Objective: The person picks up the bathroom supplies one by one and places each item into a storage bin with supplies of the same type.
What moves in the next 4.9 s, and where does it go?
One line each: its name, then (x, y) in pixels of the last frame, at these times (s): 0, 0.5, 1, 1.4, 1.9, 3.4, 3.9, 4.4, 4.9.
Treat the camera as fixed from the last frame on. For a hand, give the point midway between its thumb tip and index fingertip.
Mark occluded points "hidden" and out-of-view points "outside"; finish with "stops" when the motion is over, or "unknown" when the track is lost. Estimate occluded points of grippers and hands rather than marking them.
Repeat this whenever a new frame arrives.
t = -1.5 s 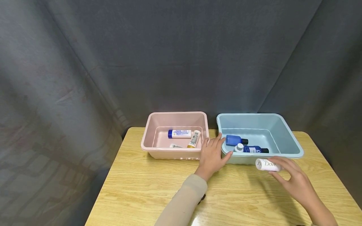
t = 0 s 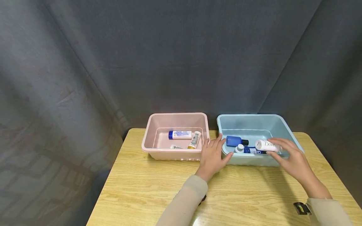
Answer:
small white Dove bottle: (268, 146) (270, 141) (271, 139) (270, 136) (269, 136) (265, 138) (258, 142) stops
right hand: (274, 150) (274, 145) (276, 143) (275, 139) (273, 139) (268, 139) (269, 138) (271, 137) (274, 139)

